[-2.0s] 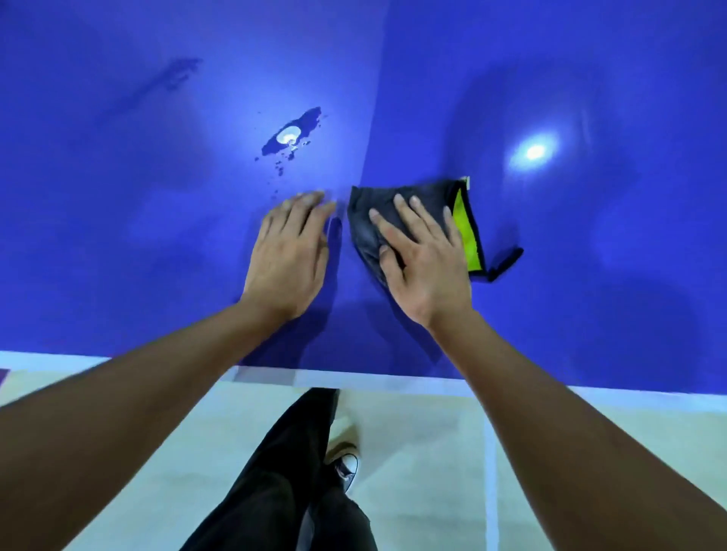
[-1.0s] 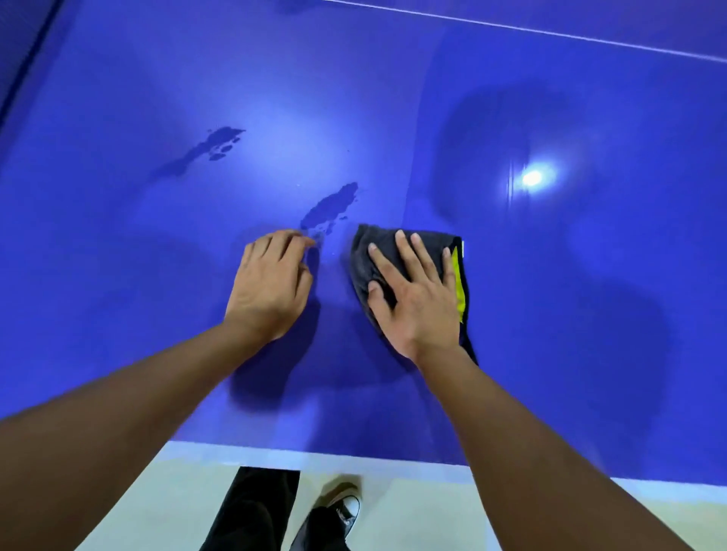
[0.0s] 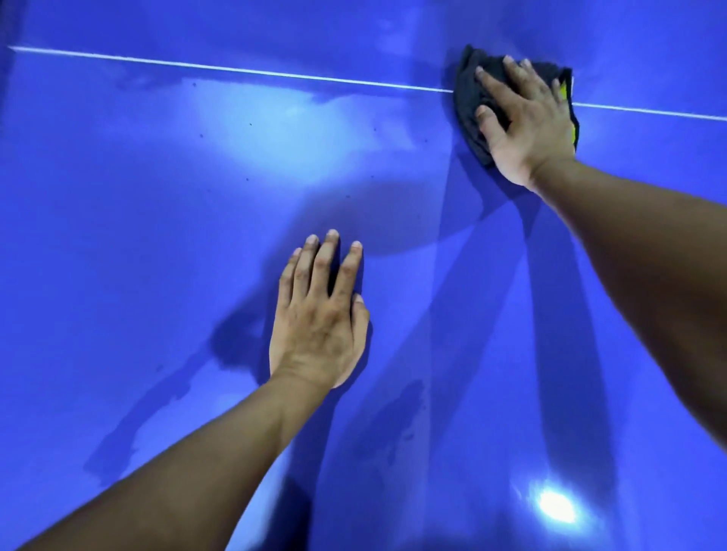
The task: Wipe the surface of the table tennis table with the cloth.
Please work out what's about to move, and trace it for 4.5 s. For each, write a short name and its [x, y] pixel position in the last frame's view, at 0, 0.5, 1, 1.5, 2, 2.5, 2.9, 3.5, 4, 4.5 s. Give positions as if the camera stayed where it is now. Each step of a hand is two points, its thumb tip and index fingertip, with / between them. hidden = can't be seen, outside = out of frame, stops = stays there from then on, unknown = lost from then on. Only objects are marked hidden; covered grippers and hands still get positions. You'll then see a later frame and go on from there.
dark grey and yellow cloth: [515, 108] [441, 291] outside outside [371, 479] [398, 147] [400, 90] [302, 305] outside outside
left hand: [351, 296]/[347, 247] [341, 302]/[342, 266] outside/[259, 492] outside/[236, 532] [215, 352]/[220, 308] [201, 218]/[205, 175] [196, 215]/[205, 174] [153, 293]/[158, 253] outside outside
right hand: [485, 108]/[485, 69] [409, 308]/[398, 261] outside outside [342, 486]/[330, 441] [365, 145]/[367, 111] [368, 87]/[370, 52] [264, 320]/[257, 275] outside outside

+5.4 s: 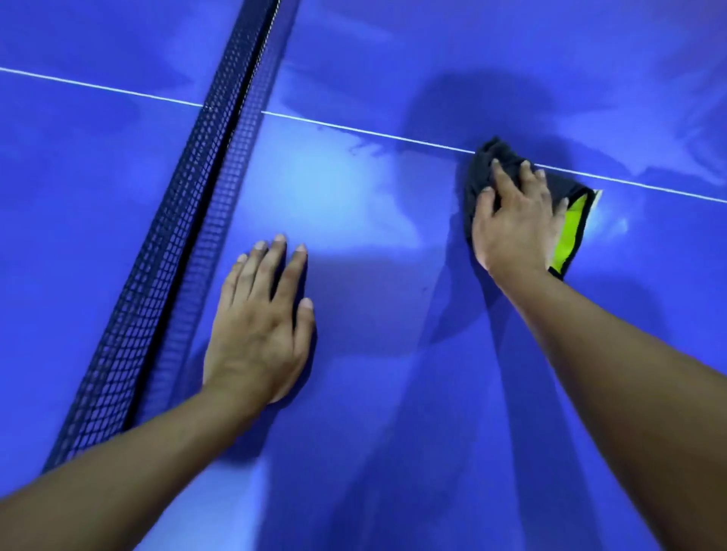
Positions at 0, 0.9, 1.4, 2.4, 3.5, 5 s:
dark grey and yellow cloth: [527, 207] [507, 217] [286, 262] [431, 400] outside outside
left hand: [302, 300]/[292, 252] [298, 300]/[293, 255] outside/[180, 513] outside outside outside
right hand: [492, 192]/[502, 166] [474, 207]/[481, 178] [259, 287]/[248, 248] [393, 411]/[400, 357] outside/[459, 535] outside

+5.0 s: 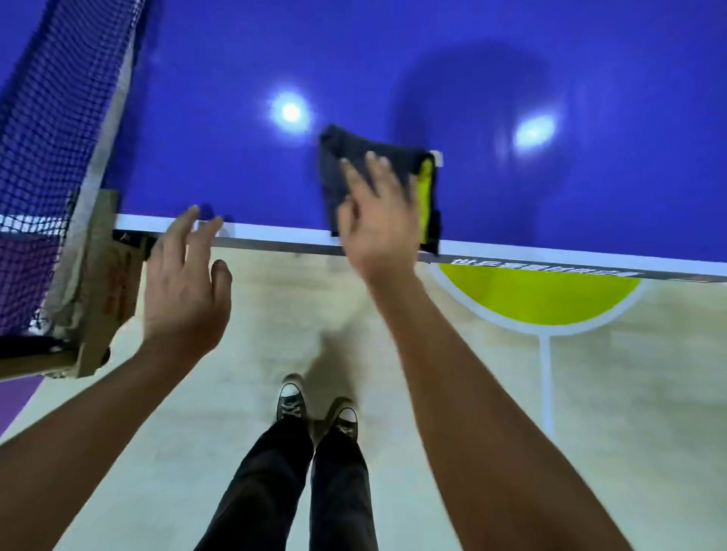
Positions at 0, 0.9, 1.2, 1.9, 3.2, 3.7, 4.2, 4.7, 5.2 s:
dark grey and yellow cloth: [378, 187] [139, 126] [404, 115] [360, 65] [475, 21] outside outside outside outside
left hand: [212, 264]/[211, 224] [146, 275]/[154, 231] [250, 234]/[250, 199] [203, 183]/[193, 161] [224, 62]/[215, 36] [193, 72]/[188, 48] outside outside outside
right hand: [352, 201]/[352, 169] [123, 152]/[103, 117] [378, 112]/[383, 81] [326, 71]/[333, 37] [449, 13]/outside outside outside outside outside

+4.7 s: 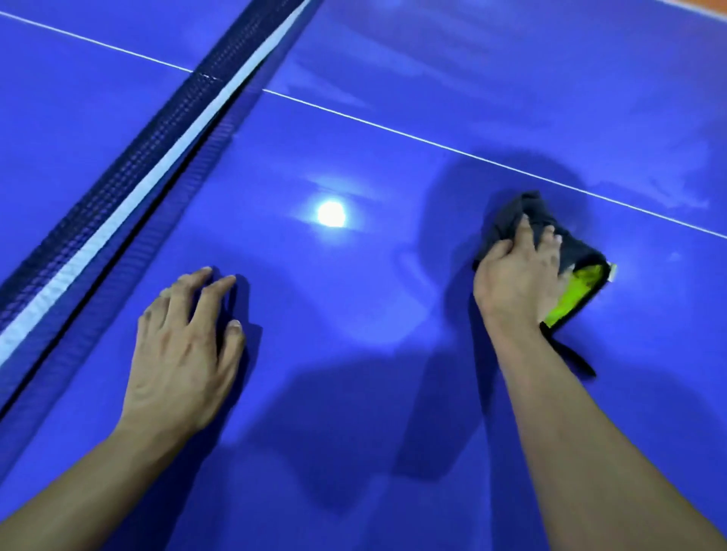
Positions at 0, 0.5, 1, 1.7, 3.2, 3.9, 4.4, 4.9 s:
dark grey and yellow cloth: [536, 264] [237, 160] [536, 199] [492, 231] [319, 381] [410, 347] [189, 373] outside
left hand: [232, 324]/[224, 285] [226, 314]/[226, 291] [423, 309]/[416, 283] [457, 329]/[457, 301] outside outside outside outside
right hand: [509, 245]/[530, 221] [209, 167]/[200, 144] [512, 190]/[516, 168] [474, 240]/[469, 210] [282, 408]/[275, 360] [379, 352]/[386, 304] [150, 407]/[147, 354] outside

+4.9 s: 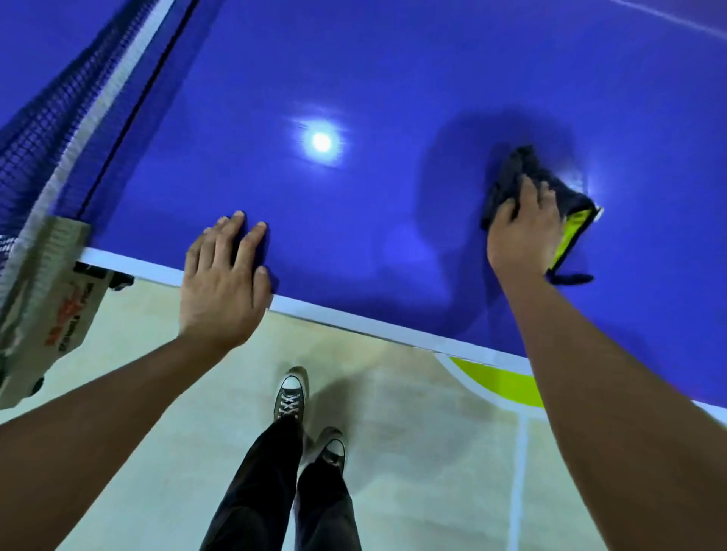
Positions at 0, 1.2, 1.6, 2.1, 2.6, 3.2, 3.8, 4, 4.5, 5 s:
dark grey and yellow cloth: [537, 212] [14, 299] outside outside [105, 10] outside outside outside outside outside
left hand: [258, 266]/[252, 228] outside outside outside outside outside outside outside outside outside
right hand: [511, 205]/[528, 186] [54, 350]/[5, 262] outside outside [66, 16]/outside outside outside outside outside outside

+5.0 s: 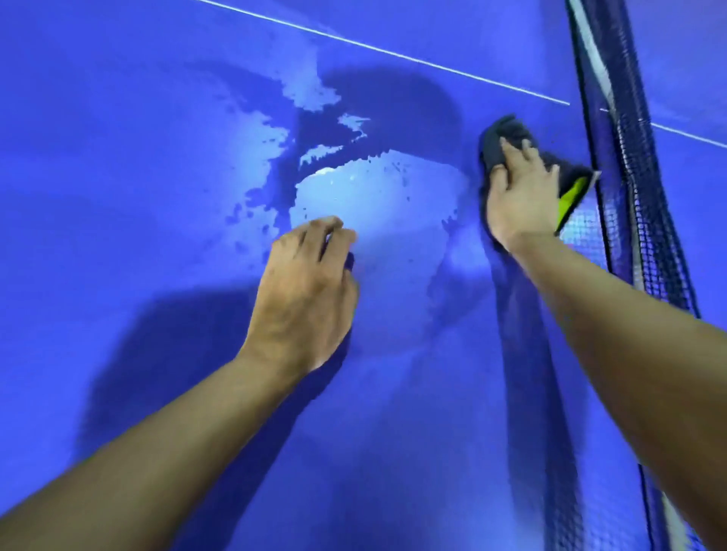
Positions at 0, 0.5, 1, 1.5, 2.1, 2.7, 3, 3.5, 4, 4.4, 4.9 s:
dark grey and yellow cloth: [532, 180] [361, 182] [581, 262] [297, 293] [574, 412] [645, 529] outside outside outside outside [319, 229]
left hand: [333, 269]/[342, 244] [308, 335]/[308, 294] [313, 341]/[305, 298] outside outside outside outside outside outside outside [19, 332]/[46, 274]
right hand: [498, 168]/[502, 143] [336, 190]/[326, 164] [547, 246]/[555, 217] [256, 323]/[247, 275] [527, 406]/[542, 356] [606, 528]/[601, 461] outside/[513, 505] outside outside outside/[136, 512] [280, 219]/[292, 182]

